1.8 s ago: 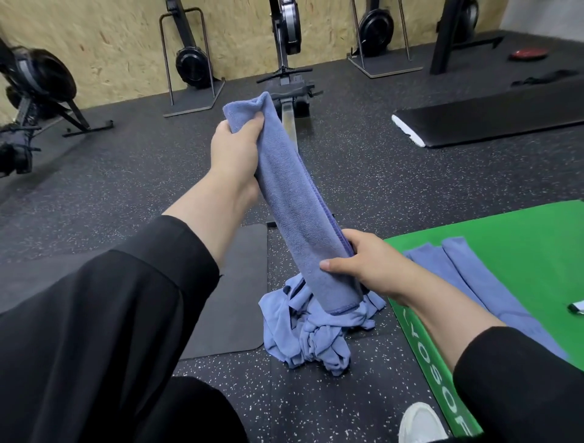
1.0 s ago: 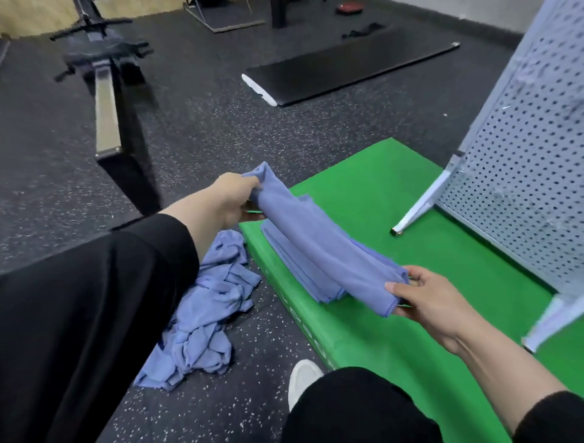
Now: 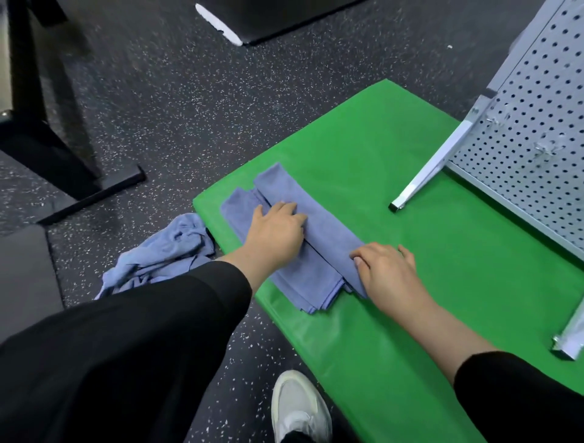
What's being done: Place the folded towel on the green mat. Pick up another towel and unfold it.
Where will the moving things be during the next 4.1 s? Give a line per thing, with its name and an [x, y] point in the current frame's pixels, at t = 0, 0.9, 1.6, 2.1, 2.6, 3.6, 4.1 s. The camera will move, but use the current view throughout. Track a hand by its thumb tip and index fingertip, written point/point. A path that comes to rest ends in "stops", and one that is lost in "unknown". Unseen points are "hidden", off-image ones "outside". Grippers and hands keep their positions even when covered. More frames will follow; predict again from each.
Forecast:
blue microfiber towel: [319, 227] [283, 189] [283, 189] [283, 189] hidden hidden hidden
blue microfiber towel: hidden hidden [119, 267] [49, 285] outside outside outside
left hand: [297, 226]/[298, 222] [2, 373]/[8, 376] [46, 336]/[57, 330] outside outside outside outside
right hand: [358, 260]/[351, 260] [70, 308]/[83, 302] [130, 295]/[122, 286] [34, 227]/[20, 229] unknown

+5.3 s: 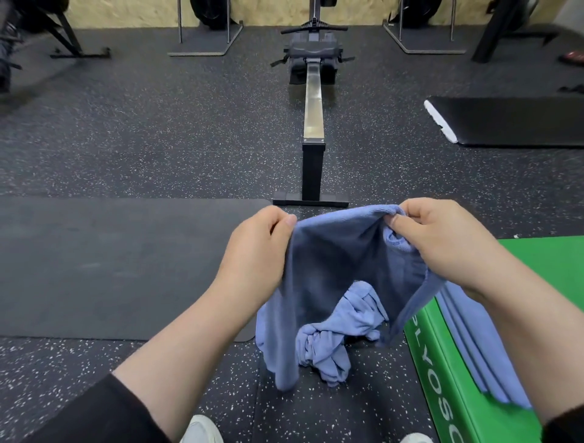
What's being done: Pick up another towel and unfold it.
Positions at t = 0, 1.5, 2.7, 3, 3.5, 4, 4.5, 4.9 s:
blue microfiber towel: [342, 256] [342, 291] [332, 240] [322, 299] [314, 307] [303, 314] [292, 299] [287, 286]
left hand: [287, 215]/[287, 239] [317, 246]/[316, 255] [273, 225]/[273, 244] [301, 233]/[306, 247] [276, 212]/[279, 235] [335, 254]/[330, 256] [299, 237]/[301, 252] [277, 226]/[281, 246]
right hand: [387, 217]/[402, 236] [369, 213]/[366, 220] [382, 206]/[379, 216] [316, 255]/[305, 218] [313, 236]/[310, 235] [311, 209]/[319, 217] [322, 239]/[316, 245] [332, 227]/[346, 250]

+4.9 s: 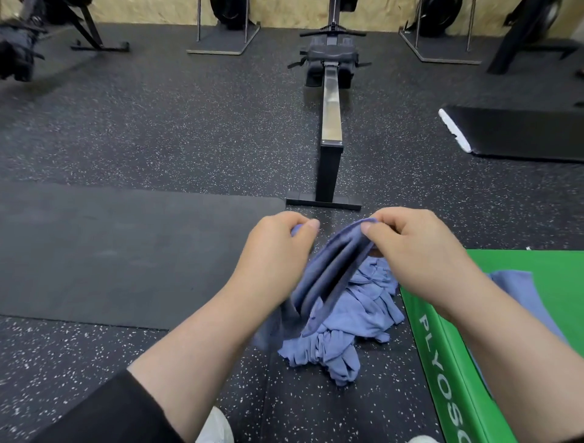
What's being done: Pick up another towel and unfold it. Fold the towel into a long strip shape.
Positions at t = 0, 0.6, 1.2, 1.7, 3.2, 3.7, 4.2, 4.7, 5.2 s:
blue microfiber towel: [319, 279] [331, 295] [331, 288] [329, 302] [339, 333] [339, 306] [346, 340] [344, 313] [321, 331]
left hand: [312, 220]/[315, 240] [320, 220]/[329, 216] [340, 235]/[339, 234] [344, 237]/[340, 248] [358, 279]/[337, 283] [303, 272]/[298, 259] [252, 350]/[238, 352] [223, 307]/[209, 307] [200, 264]/[191, 252]
right hand: [366, 224]/[379, 247] [369, 251]/[361, 262] [351, 240]/[332, 249] [345, 236]/[333, 248] [408, 247]/[393, 256] [416, 231]/[396, 236] [458, 236]/[436, 235] [478, 257]/[455, 255] [477, 267]/[454, 266]

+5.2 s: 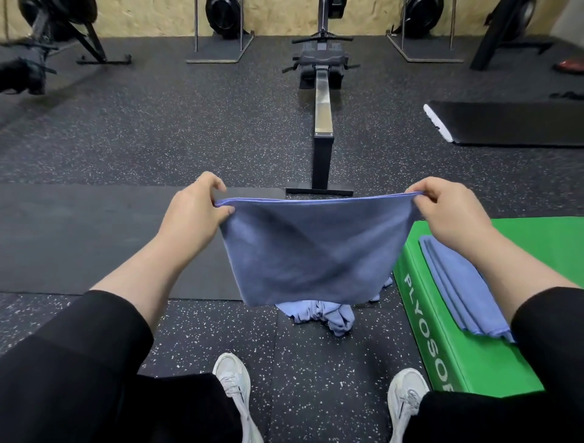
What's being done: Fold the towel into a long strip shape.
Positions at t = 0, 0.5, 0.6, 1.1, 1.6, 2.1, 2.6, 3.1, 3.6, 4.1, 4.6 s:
blue microfiber towel: [315, 248] [319, 237] [319, 234] [308, 235] [302, 247] [322, 224] [312, 226] [324, 222] [323, 240] [326, 191] [324, 232]
left hand: [229, 205]/[222, 197] [221, 206]/[220, 214] [224, 198]/[222, 205] [302, 155]/[313, 162] [331, 193]/[322, 176] [234, 207]/[230, 220] [226, 186]/[225, 198] [239, 186]/[242, 197] [283, 177]/[287, 188] [258, 167]/[263, 179] [301, 178]/[307, 184]
right hand: [420, 199]/[406, 200] [426, 198]/[413, 198] [429, 196]/[414, 196] [388, 220]/[386, 204] [329, 175]/[327, 181] [396, 162]/[394, 174] [401, 176]/[402, 187] [410, 177]/[405, 188] [368, 198]/[361, 206] [389, 169]/[384, 178] [350, 187]/[345, 195]

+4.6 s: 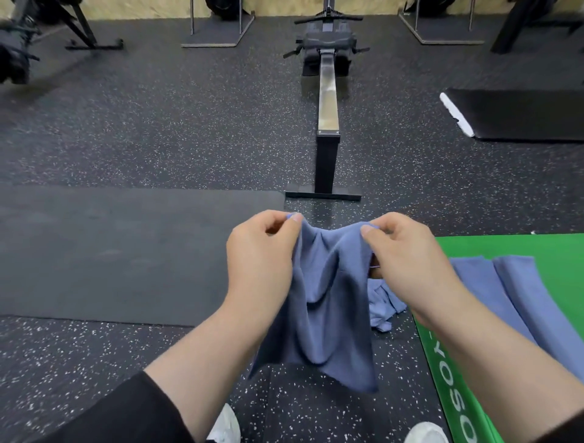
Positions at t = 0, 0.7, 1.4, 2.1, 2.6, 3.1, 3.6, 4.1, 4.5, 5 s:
blue microfiber towel: [327, 297] [337, 287] [338, 279] [334, 291] [329, 295] [324, 298] [335, 269] [316, 269] [323, 255] [327, 263]
left hand: [295, 216]/[303, 224] [331, 241]/[352, 245] [320, 266]/[319, 252] [301, 265]/[269, 268] [283, 233]/[290, 223] [289, 235]/[281, 243] [325, 227]/[301, 248] [309, 218]/[307, 203] [306, 208]/[305, 171] [320, 206]/[324, 201]
right hand: [364, 231]/[357, 239] [336, 228]/[321, 233] [363, 236]/[352, 243] [390, 241]/[386, 253] [406, 228]/[397, 218] [368, 237]/[375, 215] [349, 217]/[358, 231] [324, 223]/[336, 244] [327, 239]/[315, 219] [329, 227]/[329, 218]

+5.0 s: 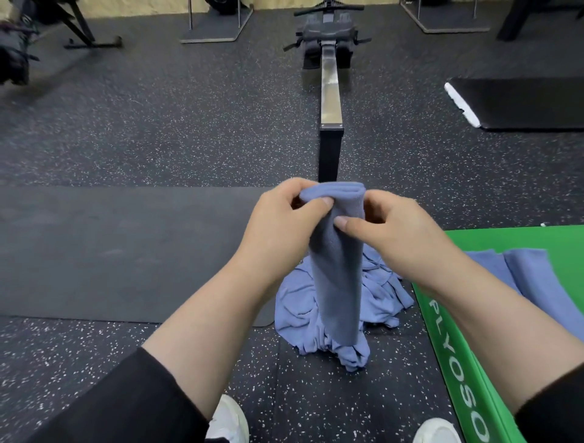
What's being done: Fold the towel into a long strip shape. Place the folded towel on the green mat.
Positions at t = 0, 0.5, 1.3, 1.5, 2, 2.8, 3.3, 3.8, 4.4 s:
blue microfiber towel: [336, 260] [316, 226] [317, 215] [321, 218] [295, 226] outside outside outside outside
left hand: [327, 201]/[332, 197] [302, 167]/[311, 171] [314, 162]/[321, 147] [329, 183]/[323, 169] [267, 150]/[262, 145] [504, 151]/[476, 162] [568, 255]/[580, 249] [559, 253]/[548, 234] [571, 304]/[562, 292]
right hand: [337, 223]/[336, 214] [321, 242]/[325, 241] [324, 226]/[319, 218] [322, 234]/[323, 216] [305, 275]/[311, 255] outside outside outside outside

